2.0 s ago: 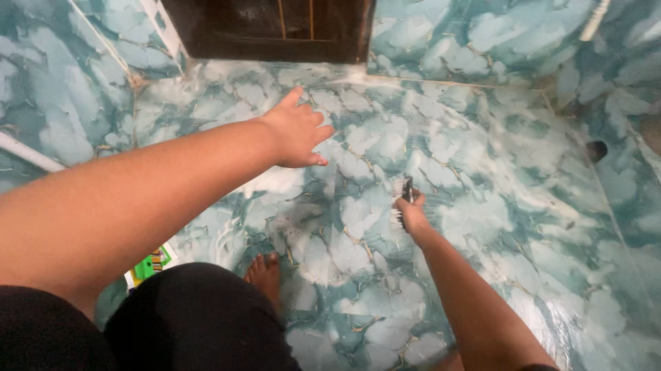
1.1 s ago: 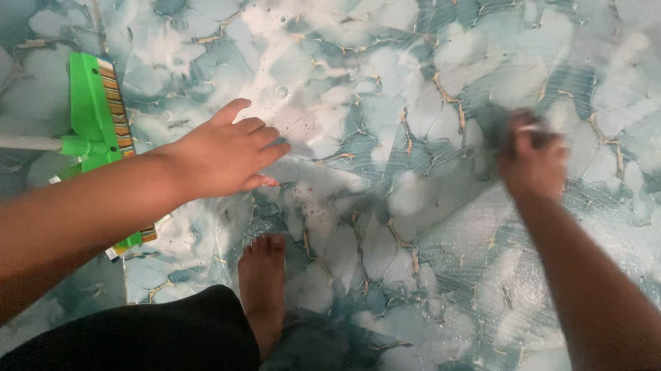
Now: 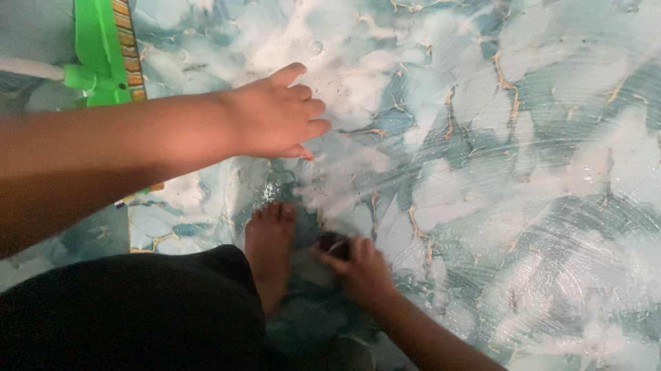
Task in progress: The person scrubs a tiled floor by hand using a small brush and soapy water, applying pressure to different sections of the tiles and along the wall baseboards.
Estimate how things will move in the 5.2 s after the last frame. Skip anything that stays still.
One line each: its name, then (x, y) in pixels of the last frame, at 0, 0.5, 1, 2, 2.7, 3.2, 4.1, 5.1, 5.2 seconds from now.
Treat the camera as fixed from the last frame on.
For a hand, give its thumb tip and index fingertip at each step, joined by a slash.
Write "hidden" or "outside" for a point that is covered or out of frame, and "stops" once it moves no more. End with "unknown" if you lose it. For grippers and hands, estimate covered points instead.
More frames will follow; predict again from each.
small black scrub brush: (336, 249) (580, 130) (494, 173) outside (647, 273) (324, 250) (395, 301) (496, 198) (587, 178)
left hand: (303, 157)/(314, 126) (270, 161)/(282, 133) (268, 162)/(287, 129) (293, 179)/(318, 139) (294, 154)/(302, 113) (320, 164)/(327, 121) (274, 202)/(277, 193) (280, 197)/(284, 188) (283, 199)/(291, 188)
right hand: (345, 268)/(319, 248) (531, 150)/(599, 107) (472, 194)/(491, 157) (627, 236)/outside (617, 257)/outside (345, 267)/(310, 253) (388, 313)/(372, 305) (472, 213)/(505, 181) (547, 175)/(616, 151)

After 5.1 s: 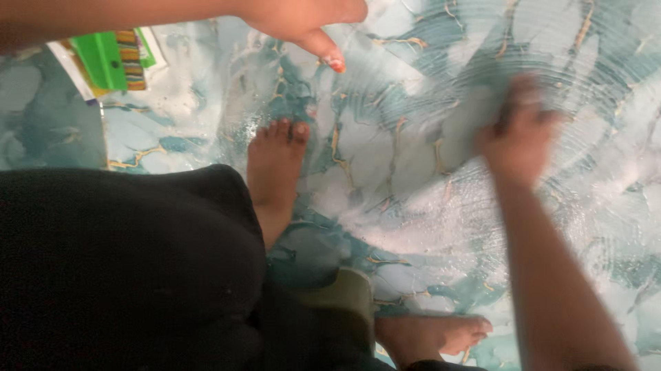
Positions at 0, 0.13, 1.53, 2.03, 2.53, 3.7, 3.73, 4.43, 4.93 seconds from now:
small black scrub brush: (519, 109) (614, 73) (570, 65) (484, 178) (421, 169) (535, 92) (535, 92) (535, 92) (478, 97)
left hand: (292, 141)/(295, 131) (295, 143)/(302, 129) (303, 140)/(309, 126) (299, 133)/(302, 123) (314, 123)/(314, 115) (307, 121)/(301, 106) (308, 118)/(299, 105) (299, 126)/(295, 107) (295, 124)/(300, 114)
right hand: (488, 135)/(523, 94) (565, 83)/(641, 43) (528, 105)/(594, 48) (471, 191)/(479, 177) (413, 182)/(415, 159) (366, 133)/(348, 94) (370, 130)/(351, 91) (467, 111)/(496, 79) (454, 111)/(499, 80)

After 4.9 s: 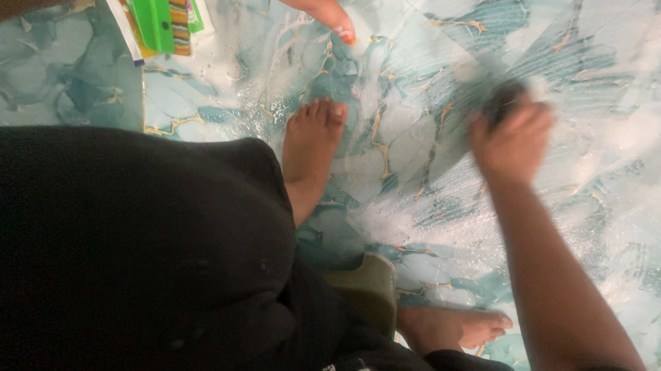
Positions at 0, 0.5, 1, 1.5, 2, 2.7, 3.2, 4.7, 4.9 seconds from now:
small black scrub brush: (507, 109) (551, 161) (380, 201) outside (515, 201) (483, 254) (491, 225) outside (633, 265)
left hand: (324, 119)/(331, 110) (324, 122)/(329, 112) (334, 115)/(335, 103) (325, 123)/(332, 109) (338, 116)/(342, 109) (438, 76)/(456, 27) (488, 146)/(520, 91) (621, 230)/outside outside
right hand: (478, 122)/(526, 95) (533, 159)/(551, 153) (373, 202)/(379, 200) (622, 76)/outside (501, 207)/(498, 194) (479, 265)/(471, 248) (451, 228)/(502, 192) outside (569, 257)/(564, 251)

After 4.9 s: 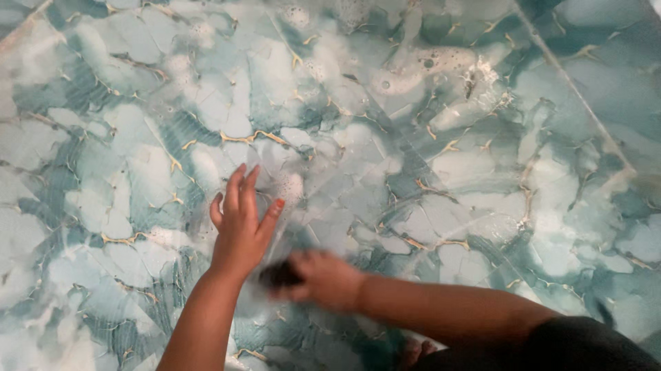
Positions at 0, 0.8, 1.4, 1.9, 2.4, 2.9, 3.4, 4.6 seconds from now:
small black scrub brush: (288, 276) (258, 300) (269, 167) (530, 76) (345, 184) (291, 200) (459, 28) (412, 118)
left hand: (282, 207)/(257, 172) (273, 171)/(244, 135) (260, 192)/(232, 159) (234, 207)/(210, 177) (269, 204)/(246, 176) (233, 217)/(204, 193) (238, 251)/(151, 206) (240, 251)/(160, 207)
right hand: (308, 282)/(298, 288) (271, 290)/(238, 296) (294, 199)/(277, 168) (483, 108)/(529, 54) (365, 215)/(349, 182) (321, 224)/(289, 191) (418, 45)/(438, 6) (407, 161)/(415, 113)

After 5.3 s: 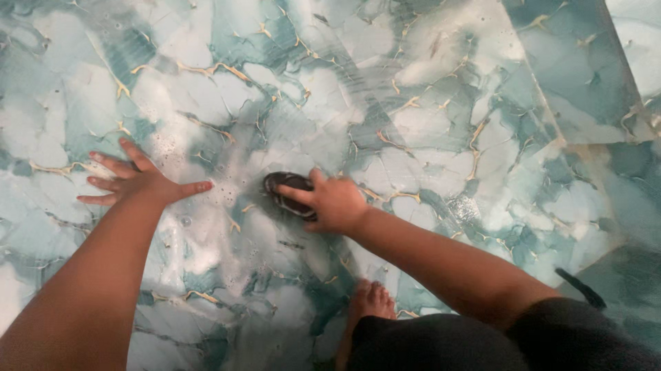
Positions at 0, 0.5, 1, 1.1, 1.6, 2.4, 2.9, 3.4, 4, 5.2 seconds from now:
small black scrub brush: (293, 194) (524, 210) (493, 228) (547, 255) (382, 221) (438, 197) (360, 233) (600, 267) (548, 171) (420, 231)
left hand: (211, 191)/(120, 141) (232, 235)/(164, 167) (236, 235)/(169, 167) (237, 235)/(170, 166) (236, 241)/(170, 173) (235, 240)/(166, 172) (235, 246)/(169, 177) (235, 248)/(171, 177) (279, 229)/(261, 160) (318, 200)/(313, 151)
right hand: (319, 217)/(299, 175) (485, 215)/(542, 196) (463, 246)/(508, 218) (504, 253)/(565, 240) (385, 257)/(390, 215) (420, 231)/(443, 188) (372, 263)/(367, 219) (563, 251)/(629, 268) (517, 194)/(565, 159) (412, 262)/(437, 213)

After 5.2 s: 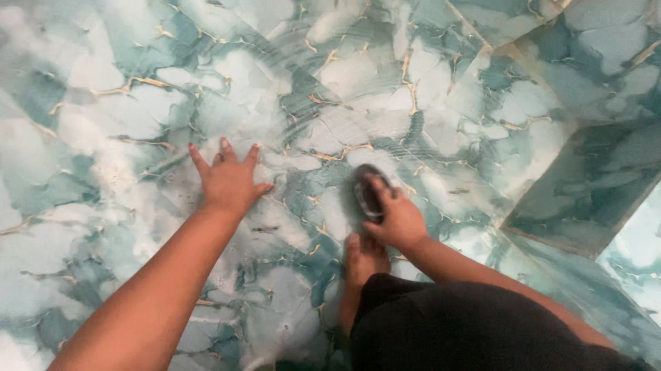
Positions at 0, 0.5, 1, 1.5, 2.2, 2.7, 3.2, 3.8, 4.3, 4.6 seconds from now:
small black scrub brush: (373, 193) (420, 111) (266, 236) (238, 149) (276, 229) (217, 205) (389, 105) (295, 172) (187, 311) (321, 129)
left hand: (271, 187)/(255, 144) (15, 212)/outside outside (45, 332)/(19, 307) (74, 274)/(61, 248) (27, 311)/(19, 282) (5, 329)/outside (23, 314)/(20, 280) (49, 274)/(44, 242) (26, 302)/(19, 270)
right hand: (374, 222)/(383, 172) (398, 136)/(445, 98) (295, 241)/(257, 229) (249, 167)/(220, 149) (284, 243)/(263, 226) (227, 231)/(211, 196) (358, 123)/(397, 92) (300, 196)/(291, 164) (210, 331)/(171, 312) (315, 156)/(333, 123)

